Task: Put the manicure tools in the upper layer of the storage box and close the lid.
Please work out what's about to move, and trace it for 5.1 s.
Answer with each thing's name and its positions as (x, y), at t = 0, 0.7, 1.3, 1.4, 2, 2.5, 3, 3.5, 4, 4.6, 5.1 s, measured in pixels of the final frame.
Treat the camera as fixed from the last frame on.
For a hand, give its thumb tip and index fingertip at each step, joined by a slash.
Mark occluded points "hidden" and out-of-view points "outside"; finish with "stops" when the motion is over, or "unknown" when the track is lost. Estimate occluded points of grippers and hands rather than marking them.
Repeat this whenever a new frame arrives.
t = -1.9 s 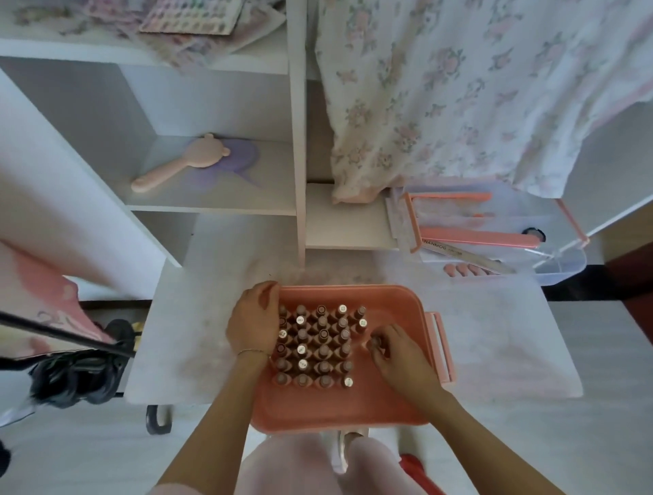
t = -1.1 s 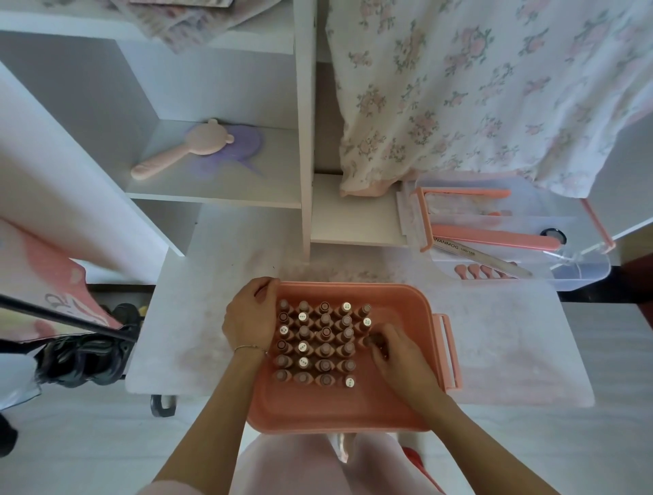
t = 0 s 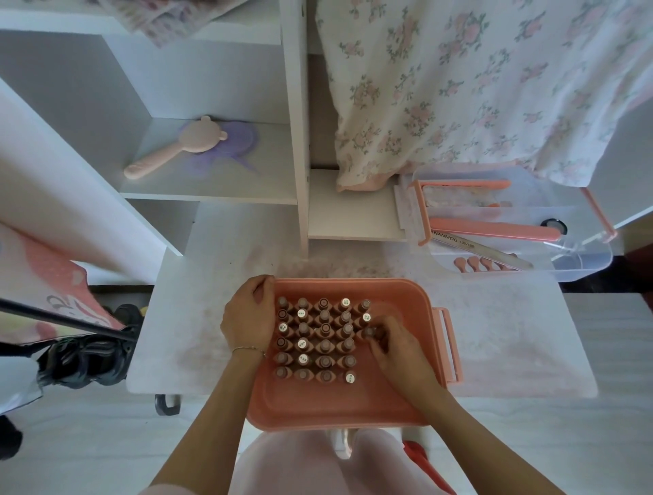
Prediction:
nail polish bottle: (368, 333) (392, 321) hidden hidden hidden hidden hidden hidden hidden hidden hidden
pink nail file: (495, 229) (495, 229) (482, 222) (483, 213) (475, 214) (444, 212) (438, 241) (450, 222) (431, 215) stops
grey-white nail file: (482, 250) (482, 250) (482, 250) (482, 250) (482, 250) (482, 250) (505, 236) (460, 209) (449, 197) (450, 207) (444, 210)
left hand: (264, 276)/(270, 276) (345, 234)/(347, 221) (430, 217)/(429, 190) (435, 216)/(437, 188) (410, 209)/(408, 197) (425, 182)/(427, 191) (415, 209)/(424, 201) (424, 196)/(421, 183) (409, 202)/(403, 184) (416, 202)/(409, 184) (425, 203)/(410, 185)
right hand: (368, 335)/(369, 328) (447, 247)/(438, 222) (484, 223)/(466, 211) (488, 214)/(471, 205) (468, 216)/(459, 201) (486, 228)/(470, 220) (480, 220)/(463, 219) (464, 235)/(468, 218) (470, 224)/(468, 204) (470, 236)/(468, 216) (467, 240)/(458, 223)

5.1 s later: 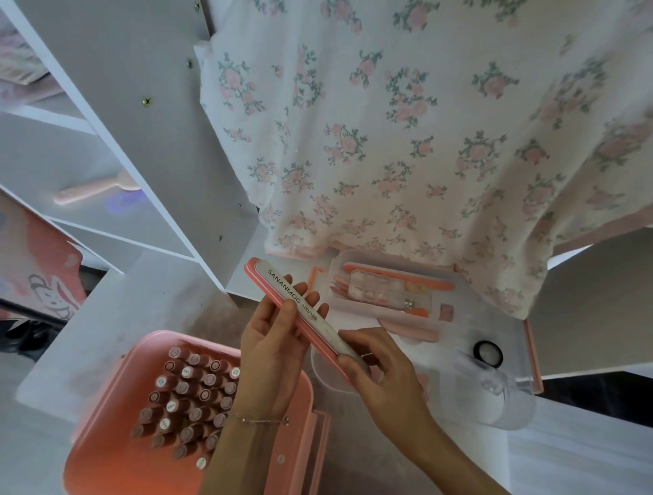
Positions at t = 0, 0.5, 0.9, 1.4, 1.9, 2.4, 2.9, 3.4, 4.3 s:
pink nail file: (298, 322) (311, 327) (315, 323) (315, 324) (314, 324) (317, 322) (306, 312) (289, 315) (306, 324)
grey-white nail file: (310, 316) (322, 325) (325, 321) (326, 321) (326, 322) (328, 319) (315, 309) (296, 307) (309, 314)
orange and white nail buffer: (399, 276) (399, 276) (390, 274) (395, 276) (402, 274) (349, 284) (323, 308) (293, 296) (311, 305)
left hand: (292, 303)/(294, 276) (303, 301)/(310, 281) (309, 293)/(316, 279) (309, 294)/(317, 279) (309, 292)/(315, 279) (310, 293)/(319, 274) (311, 300)/(311, 279) (267, 289)/(272, 272) (297, 301)/(305, 278)
right hand: (334, 355)/(331, 332) (407, 308)/(399, 288) (420, 282)/(415, 274) (428, 277)/(423, 273) (437, 290)/(441, 289) (368, 306)/(358, 297) (328, 337)/(321, 301) (355, 332)/(342, 303) (329, 330)/(322, 313)

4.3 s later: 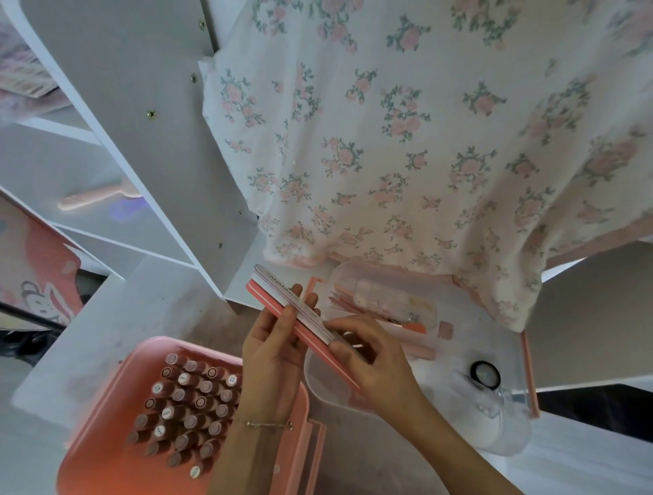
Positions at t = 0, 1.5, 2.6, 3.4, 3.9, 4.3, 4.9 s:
pink nail file: (302, 333) (355, 316) (322, 321) (320, 319) (299, 314) (323, 314) (353, 305)
grey-white nail file: (305, 322) (362, 312) (329, 318) (326, 315) (307, 308) (329, 309) (361, 302)
orange and white nail buffer: (307, 313) (370, 308) (335, 314) (332, 311) (313, 303) (335, 302) (368, 298)
small clear rhinestone case: (395, 305) (395, 305) (395, 300) (385, 300) (387, 341) (374, 378) (374, 378)
left hand: (293, 309)/(302, 286) (372, 328)/(380, 295) (333, 312)/(335, 293) (330, 308)/(331, 289) (293, 299)/(308, 285) (331, 300)/(328, 282) (367, 297)/(367, 279)
right hand: (325, 339)/(318, 322) (356, 340)/(350, 311) (425, 307)/(424, 297) (411, 298)/(422, 294) (418, 331)/(421, 323) (400, 345)/(392, 335) (381, 337)/(375, 298)

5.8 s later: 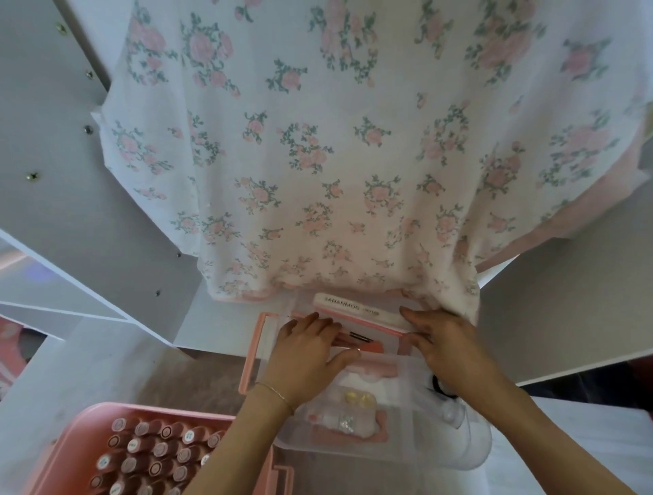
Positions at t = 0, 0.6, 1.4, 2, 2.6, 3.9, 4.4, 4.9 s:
pink nail file: (362, 322) (337, 321) (338, 318) stops
orange and white nail buffer: (365, 311) (344, 314) (347, 311) (352, 305) stops
pink dust brush with orange bristles: (355, 344) (355, 344) (355, 344) (355, 344) (355, 344) hidden (307, 329) (327, 289)
thin pink nail brush with dark tip: (345, 333) (345, 333) (345, 333) (345, 333) (343, 329) (311, 336) (310, 337) (312, 303)
left hand: (357, 347)/(347, 323) (346, 342)/(343, 326) (343, 333)/(337, 320) (343, 329)/(335, 316) (340, 327)/(334, 310) (276, 326)/(268, 297) (276, 326)/(270, 297) (301, 309)/(306, 300)
right hand: (406, 329)/(398, 310) (369, 321)/(367, 301) (373, 341)/(361, 324) (386, 337)/(376, 334) (375, 325)/(369, 328) (312, 342)/(325, 335) (317, 341)/(323, 336) (322, 311)/(321, 303)

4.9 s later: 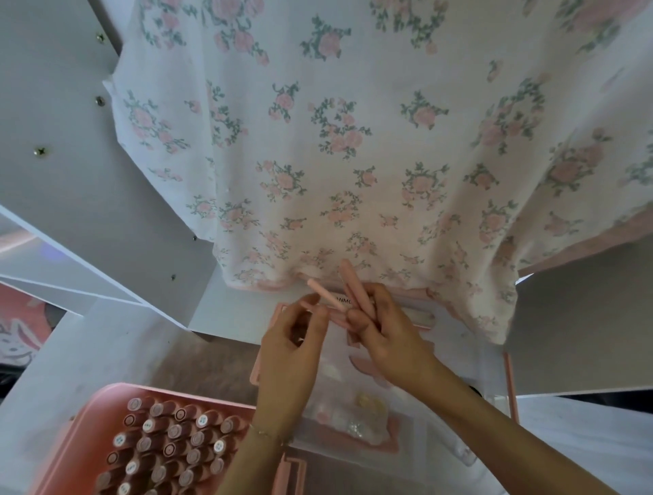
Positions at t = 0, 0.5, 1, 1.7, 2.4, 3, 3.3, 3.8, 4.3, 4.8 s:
pink dust brush with orange bristles: (359, 293) (355, 305) (374, 292) (345, 324) (342, 320) (345, 326) stops
thin pink nail brush with dark tip: (335, 300) (318, 314) (307, 327) (285, 332) (284, 329) (294, 330) (301, 334) (362, 324) (348, 326) (338, 328)
pink dotting tool: hidden (336, 311) (313, 329) (292, 333) (292, 330) (304, 328) (307, 330) (288, 335) stops
pink cuticle pusher: (332, 315) (322, 338) (293, 336) (271, 341) (270, 339) (288, 345) (284, 346) (263, 343) (271, 343) (271, 343)
left hand: (321, 305)/(326, 295) (330, 313)/(349, 309) (292, 303)/(300, 326) (269, 307)/(285, 323) (267, 304)/(283, 318) (288, 315)/(304, 317) (286, 320)/(299, 316) (266, 319)/(277, 317) (275, 319)/(282, 316) (275, 318)/(282, 315)
right hand: (343, 307)/(343, 299) (337, 319)/(343, 319) (360, 301)/(353, 293) (357, 329)/(361, 320) (366, 347)/(377, 333) (318, 337)/(315, 347) (330, 347)/(320, 354) (382, 322)/(378, 317) (367, 330)/(377, 322) (346, 322)/(365, 321)

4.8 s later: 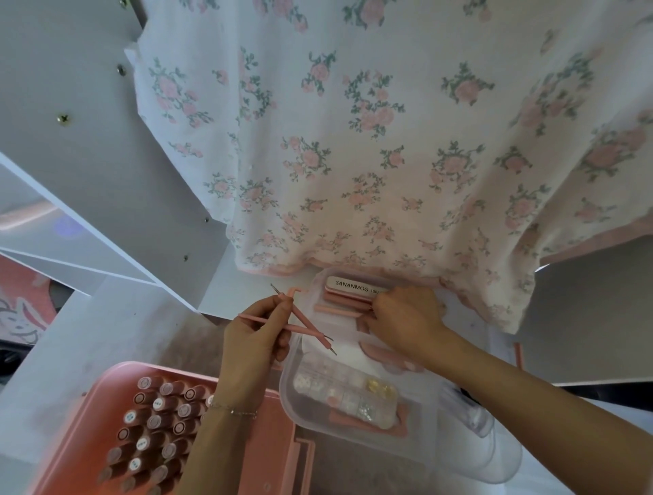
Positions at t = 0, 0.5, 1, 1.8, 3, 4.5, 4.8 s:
pink dotting tool: (304, 320) (306, 319) (323, 320) (349, 315) hidden (350, 315) (350, 315)
pink cuticle pusher: (285, 326) (287, 326) (297, 330) (280, 317) (304, 316) (344, 317) (350, 317)
left hand: (289, 301)/(295, 299) (290, 300)/(297, 298) (302, 308)/(313, 298) (284, 322)/(285, 311) (302, 324)/(302, 313) (292, 308)/(292, 289) (291, 309)/(290, 290)
right hand: (357, 308)/(375, 308) (358, 298)/(381, 317) (329, 332)/(329, 334) (360, 311)/(354, 308) (341, 306)/(337, 300) (354, 316)/(369, 308) (370, 303)/(372, 303)

